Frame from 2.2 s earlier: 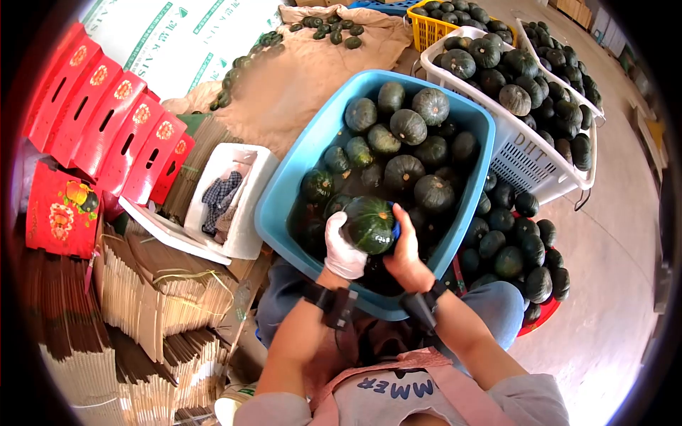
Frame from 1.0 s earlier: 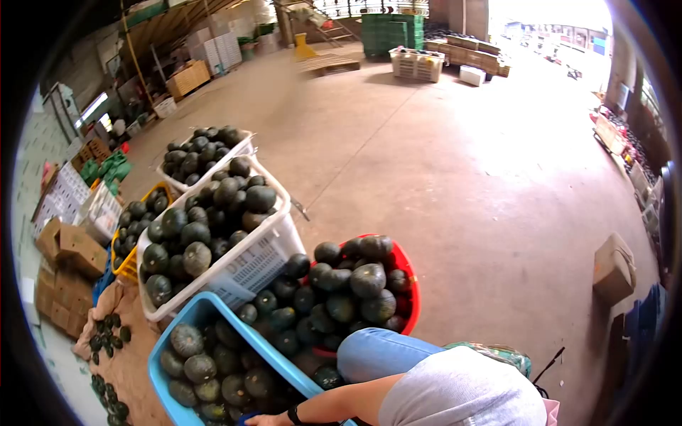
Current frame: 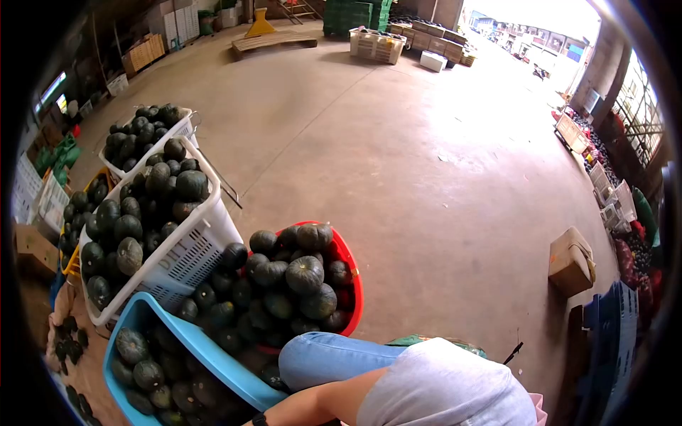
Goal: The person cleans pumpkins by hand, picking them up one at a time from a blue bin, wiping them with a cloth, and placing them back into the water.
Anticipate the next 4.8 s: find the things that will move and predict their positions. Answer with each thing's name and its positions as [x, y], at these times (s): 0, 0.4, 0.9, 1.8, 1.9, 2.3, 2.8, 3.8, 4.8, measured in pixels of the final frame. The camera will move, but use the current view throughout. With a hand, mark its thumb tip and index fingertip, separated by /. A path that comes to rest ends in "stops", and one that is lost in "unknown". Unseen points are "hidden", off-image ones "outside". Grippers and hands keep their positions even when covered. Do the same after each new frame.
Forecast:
blue cloth: [207, 425] [210, 425] outside outside outside outside outside outside outside
left hand: [207, 422]/[212, 413] outside outside outside outside outside outside outside outside
right hand: outside outside outside outside outside/[213, 425] outside outside outside outside

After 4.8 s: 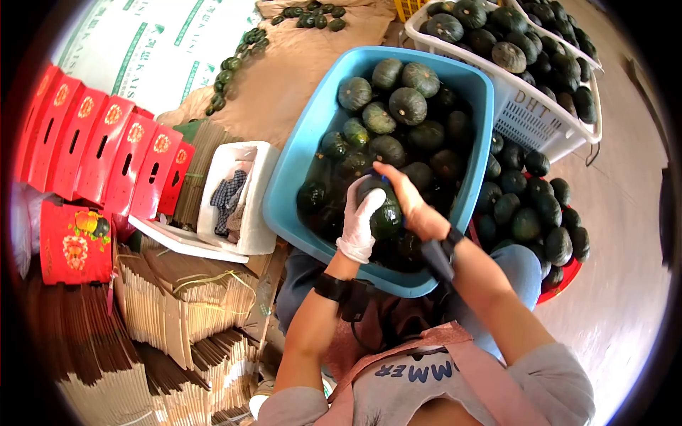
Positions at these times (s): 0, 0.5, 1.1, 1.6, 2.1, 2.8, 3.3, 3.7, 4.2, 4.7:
blue cloth: [377, 177] [382, 195] [383, 205] [379, 178] [375, 155] [377, 194] [380, 167] [382, 172] [386, 180] [399, 188]
dark green pumpkin: [380, 209] [345, 191] [352, 212] hidden hidden hidden hidden hidden hidden hidden
dark green pumpkin: hidden hidden hidden hidden [349, 164] [348, 194] [381, 205] [390, 211] [352, 186] [368, 195]
left hand: [371, 188]/[369, 175] [310, 184]/[343, 164] [331, 182]/[355, 181] [357, 165]/[341, 163] [350, 154]/[351, 152] [327, 164]/[360, 163] [368, 175]/[372, 172] [380, 180]/[384, 177] [320, 168]/[350, 159] [372, 191]/[361, 162]
right hand: [378, 163]/[368, 179] [365, 213]/[374, 180] [374, 206]/[374, 210] [380, 175]/[385, 185] [380, 151]/[375, 161] [373, 218]/[379, 212] [381, 173]/[371, 179] [386, 164]/[376, 177] [384, 193]/[380, 179] [391, 192]/[387, 196]

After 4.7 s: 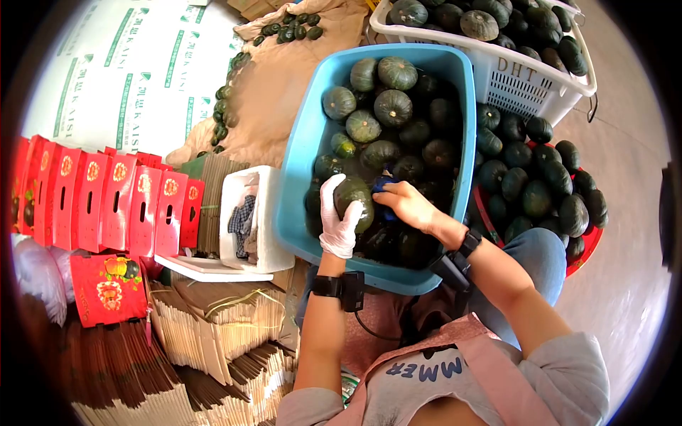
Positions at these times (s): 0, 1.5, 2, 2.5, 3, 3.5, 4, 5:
blue cloth: [384, 192] [377, 192] [364, 192] [380, 178] [372, 171] [384, 189] [393, 185] hidden
dark green pumpkin: [353, 204] [340, 189] [364, 216] [349, 186] [356, 204] [356, 207] [386, 213] [345, 132]
left hand: [355, 200]/[341, 174] [339, 191]/[318, 171] [380, 202]/[363, 188] [338, 183]/[324, 173] [352, 190]/[343, 175] [329, 193]/[337, 178] [393, 215]/[378, 194] [350, 196]/[349, 192]
right hand: [375, 197]/[375, 201] [404, 169]/[362, 167] [357, 215]/[356, 197] [370, 181]/[368, 167] [366, 184]/[356, 187] [375, 181]/[356, 182] [405, 187]/[386, 192] [377, 180]/[387, 183]

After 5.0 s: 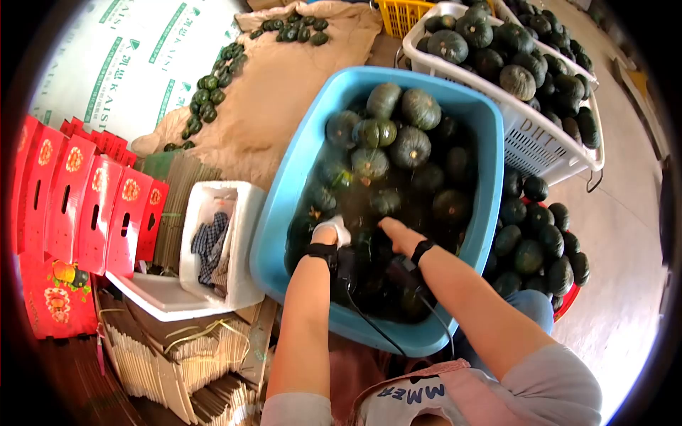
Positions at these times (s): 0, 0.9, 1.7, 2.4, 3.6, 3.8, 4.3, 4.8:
blue cloth: hidden [386, 244] [392, 231] [412, 220] [415, 241] [410, 233] [395, 238] [392, 248]
green pumpkin with yellow patch: hidden [372, 259] [390, 269] [390, 254] [386, 269] [393, 264] [384, 266] [241, 103]
left hand: [342, 236]/[339, 230] [357, 226]/[362, 220] [371, 236]/[377, 223] [353, 244]/[380, 227] [371, 246]/[343, 224] [398, 271]/[377, 228] [399, 259]/[370, 239] [302, 132]/[306, 134]
right hand: [374, 221]/[380, 223] [377, 260]/[368, 237] [384, 235]/[377, 224] [405, 222]/[392, 220] [413, 249]/[396, 236] [411, 237]/[392, 231] [392, 244]/[389, 236] [382, 248]/[380, 245]

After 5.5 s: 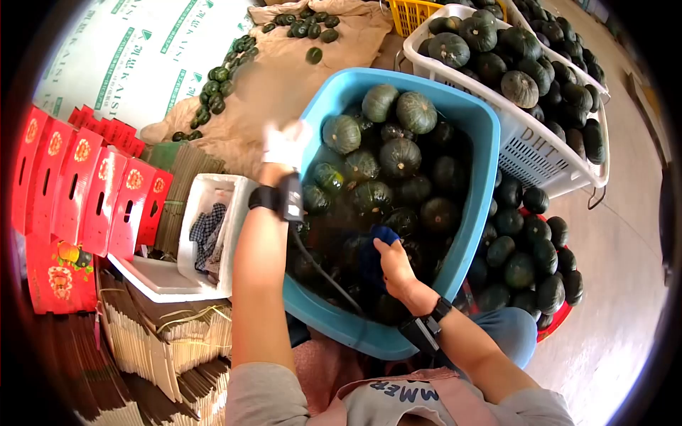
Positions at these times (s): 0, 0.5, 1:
left hand: [295, 117]/[300, 116] [341, 173]/[316, 163] [338, 205]/[327, 191]
right hand: [376, 236]/[374, 234] [360, 211]/[361, 215] [371, 224]/[358, 230]

